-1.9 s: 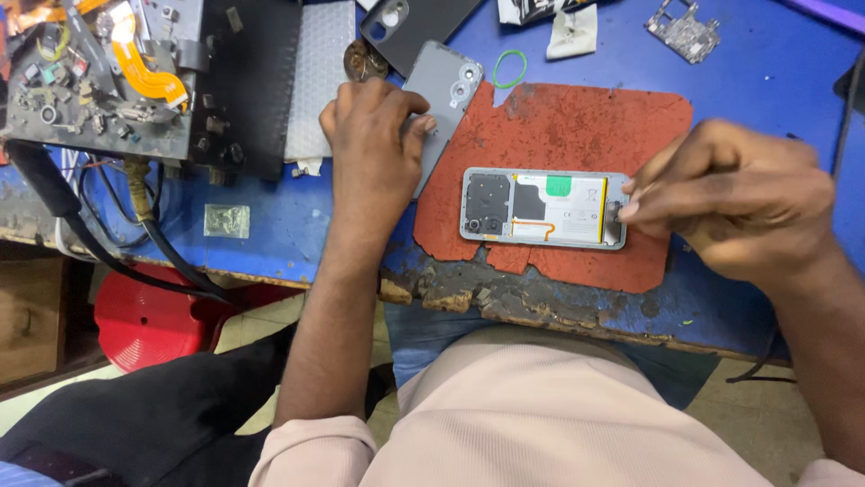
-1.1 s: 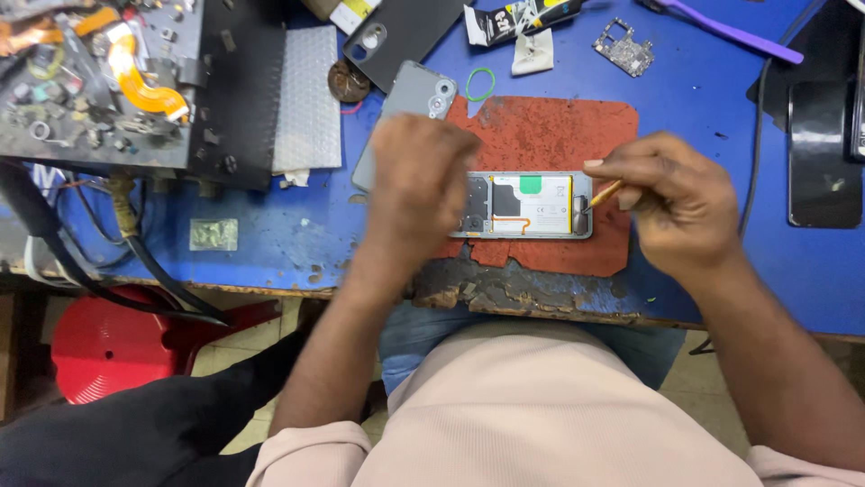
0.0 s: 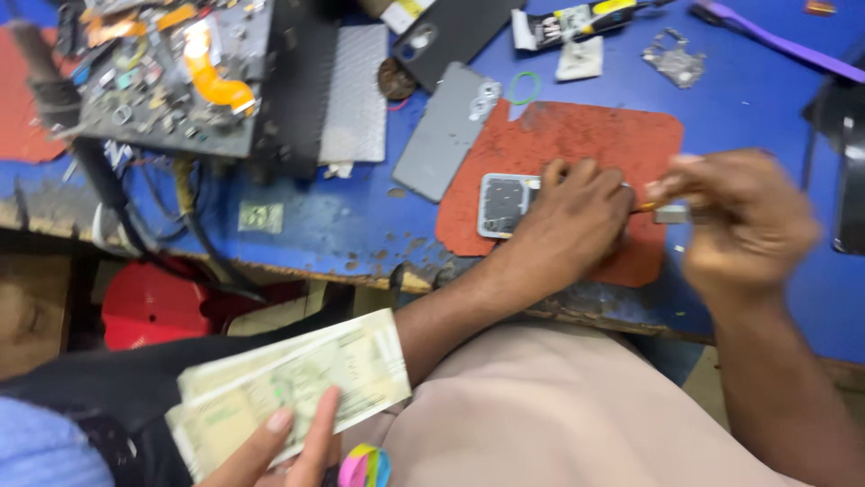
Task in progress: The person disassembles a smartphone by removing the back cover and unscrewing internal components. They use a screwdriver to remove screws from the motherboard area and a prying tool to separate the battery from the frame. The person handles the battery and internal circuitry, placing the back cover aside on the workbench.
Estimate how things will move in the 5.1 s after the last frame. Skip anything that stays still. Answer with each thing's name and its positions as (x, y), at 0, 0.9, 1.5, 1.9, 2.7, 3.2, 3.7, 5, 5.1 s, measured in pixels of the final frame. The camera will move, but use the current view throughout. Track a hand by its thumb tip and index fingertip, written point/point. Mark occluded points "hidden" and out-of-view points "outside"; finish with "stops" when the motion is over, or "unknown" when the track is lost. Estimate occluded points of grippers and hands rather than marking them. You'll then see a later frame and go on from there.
yellow precision screwdriver: (658, 204) (435, 164) hidden hidden (744, 173) (678, 223) (634, 221) (622, 205) (621, 211)
opened smartphone with exposed battery: (551, 207) (551, 207) (551, 207) (551, 207) (551, 207) (550, 189) stops
bunch of banknotes: (291, 392) (371, 237) hidden hidden hidden hidden hidden hidden hidden
left hand: (615, 223)/(625, 200) (321, 331)/(353, 312) (447, 99)/(446, 95) (459, 110)/(460, 96) (510, 147)/(511, 136) (581, 232)/(595, 167) (581, 227)/(594, 165) (579, 224)/(590, 205) (580, 225)/(594, 206)
right hand: (692, 178)/(674, 162) (401, 212)/(391, 195) outside outside (761, 184)/(772, 178) (653, 224)/(687, 196) (629, 232)/(651, 206) (630, 205)/(620, 190) (623, 209)/(620, 188)

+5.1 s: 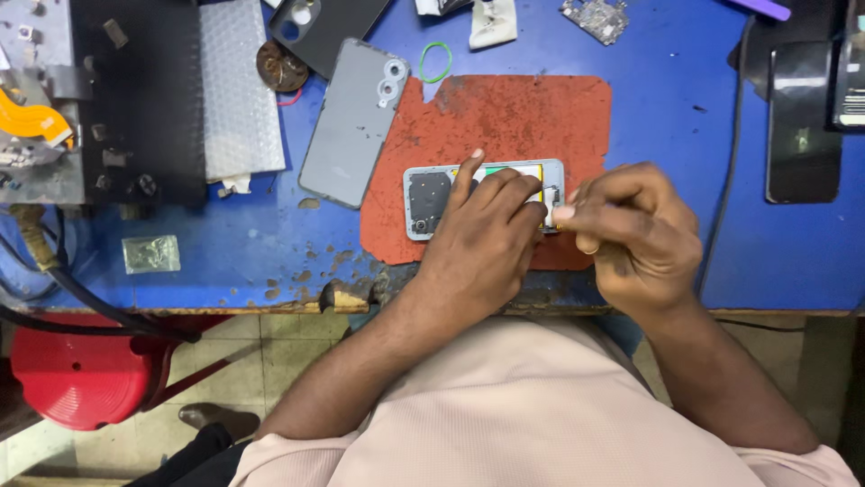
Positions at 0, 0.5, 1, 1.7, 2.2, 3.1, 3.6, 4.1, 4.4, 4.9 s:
yellow precision screwdriver: (568, 227) (556, 228) (601, 227) (585, 230) (563, 241) (585, 231) (586, 241) (583, 235) (681, 224) (694, 218)
opened smartphone with exposed battery: (484, 200) (478, 203) (481, 201) (477, 205) (493, 208) (483, 209) (483, 207) (481, 209) (487, 207) (494, 216)
left hand: (527, 238)/(538, 217) (532, 239)/(539, 213) (536, 241)/(545, 217) (547, 233)/(540, 218) (454, 158)/(452, 153) (529, 237)/(545, 221) (555, 230)/(556, 214) (560, 233)/(559, 217) (566, 230)/(564, 211) (379, 125)/(370, 115)
right hand: (569, 221)/(563, 205) (577, 220)/(557, 202) (595, 214)/(607, 196) (592, 213)/(599, 200) (595, 244)/(569, 252) (591, 223)/(589, 213) (602, 224)/(594, 228) (605, 226)/(592, 222) (697, 223)/(721, 210) (719, 220)/(744, 206)

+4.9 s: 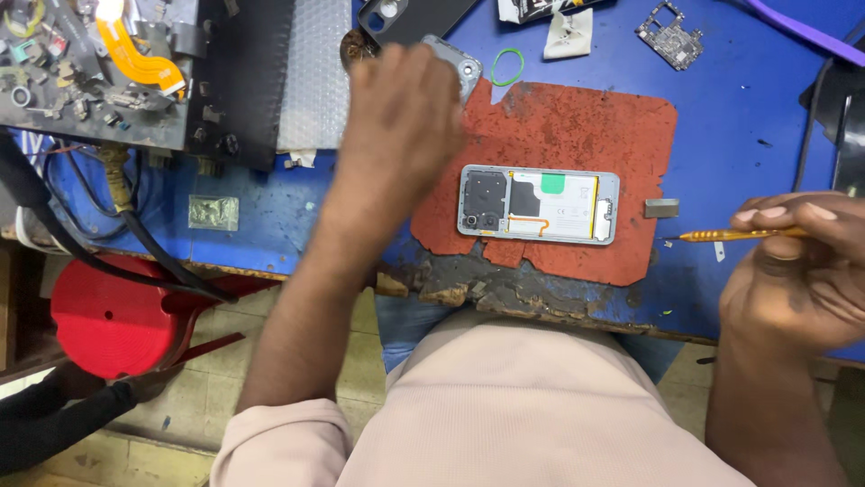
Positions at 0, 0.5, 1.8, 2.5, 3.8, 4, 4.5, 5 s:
yellow precision screwdriver: (743, 234) (778, 227) (619, 170) (550, 167) (560, 162) (558, 169) (602, 168) (600, 186)
opened smartphone with exposed battery: (538, 204) (538, 204) (578, 202) (570, 205) (580, 204) stops
left hand: (447, 109)/(441, 98) (446, 144)/(447, 107) (515, 248)/(519, 160) (509, 248)/(512, 163) (514, 157)/(524, 127) (529, 154)/(535, 136) (544, 178)/(551, 158) (555, 162)/(547, 145)
right hand: (769, 238)/(797, 227) (793, 219)/(826, 206) (615, 166)/(633, 138) (546, 170)/(542, 130) (587, 149)/(550, 126) (585, 160)/(553, 125) (607, 154)/(596, 127) (605, 175)/(599, 150)

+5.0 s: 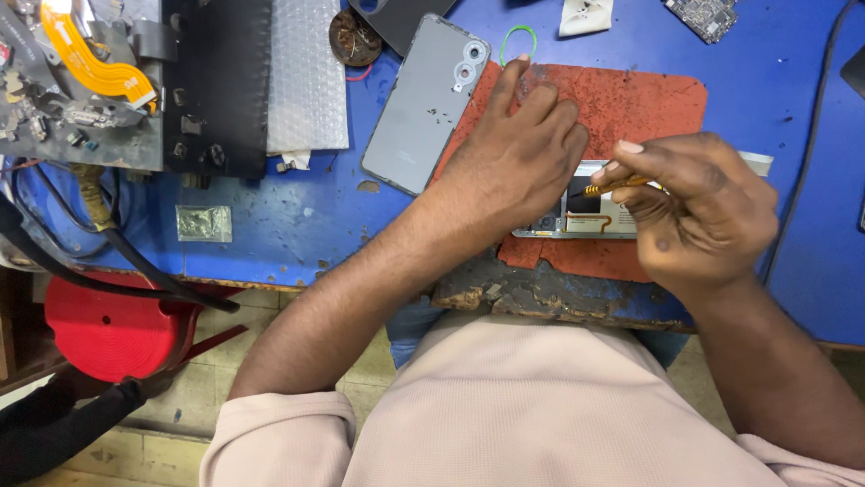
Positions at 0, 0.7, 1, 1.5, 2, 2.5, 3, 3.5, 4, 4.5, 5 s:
yellow precision screwdriver: (622, 184) (580, 213) (578, 204) (578, 203) (572, 194) (579, 192) (585, 190) (599, 192) (605, 222) (584, 237) (576, 225)
left hand: (567, 154)/(558, 137) (467, 106)/(457, 82) (448, 96)/(440, 85) (507, 141)/(504, 122) (546, 202)/(556, 172) (550, 204)/(565, 169) (545, 204)/(559, 172) (549, 200)/(556, 179) (469, 100)/(468, 90) (449, 106)/(437, 95) (507, 141)/(509, 127)
right hand: (625, 171)/(624, 147) (570, 204)/(571, 184) (604, 201)/(571, 183) (582, 196)/(568, 185) (612, 185)/(581, 175) (592, 195)/(571, 175) (599, 188)/(581, 166) (616, 178)/(612, 161) (603, 217)/(611, 193) (569, 263)/(578, 238) (618, 235)/(580, 226)

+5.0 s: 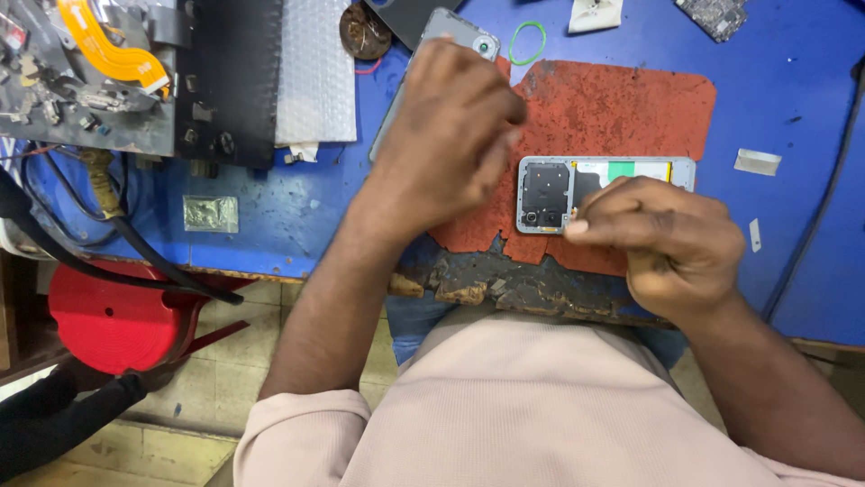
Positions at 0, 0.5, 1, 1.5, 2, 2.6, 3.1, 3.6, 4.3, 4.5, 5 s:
yellow precision screwdriver: (576, 219) (575, 218) (585, 219) (586, 223) (602, 226) (578, 222) (570, 229) (560, 228) (554, 221) (555, 222) (561, 222)
left hand: (507, 135)/(509, 121) (533, 188)/(540, 165) (531, 183)/(539, 166) (531, 184)/(538, 168) (541, 202)/(548, 178) (468, 92)/(456, 84) (454, 91)/(438, 85) (510, 118)/(503, 104) (524, 150)/(525, 138) (522, 152)/(524, 140) (525, 172)/(527, 156)
right hand: (617, 230)/(581, 219) (604, 220)/(581, 212) (610, 214)/(589, 202) (607, 220)/(594, 201) (625, 216)/(614, 204) (590, 210)/(591, 199) (585, 231)/(575, 215) (577, 224)/(552, 222) (562, 226)/(553, 211) (568, 218)/(555, 206) (594, 219)/(561, 201)

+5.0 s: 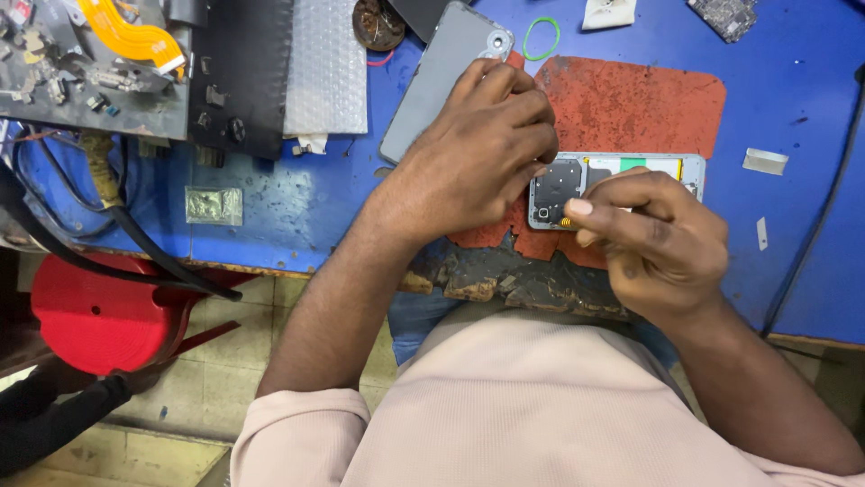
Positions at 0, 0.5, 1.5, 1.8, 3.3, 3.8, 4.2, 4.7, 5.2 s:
yellow precision screwdriver: (573, 222) (628, 201) (547, 227) (555, 221) (615, 195) (567, 210) (551, 211) (560, 206) (554, 210)
left hand: (537, 172)/(540, 156) (545, 188)/(550, 171) (464, 93)/(464, 82) (495, 101)/(501, 91) (539, 190)/(543, 175) (464, 82)/(465, 75) (462, 86)/(465, 72) (523, 138)/(535, 127) (526, 146)/(536, 137)
right hand: (605, 220)/(576, 200) (630, 188)/(635, 171) (557, 234)/(534, 233) (586, 233)/(552, 222) (610, 179)/(625, 165) (561, 213)/(562, 190) (576, 215)/(544, 212) (579, 200)/(559, 189) (577, 199)/(552, 192)

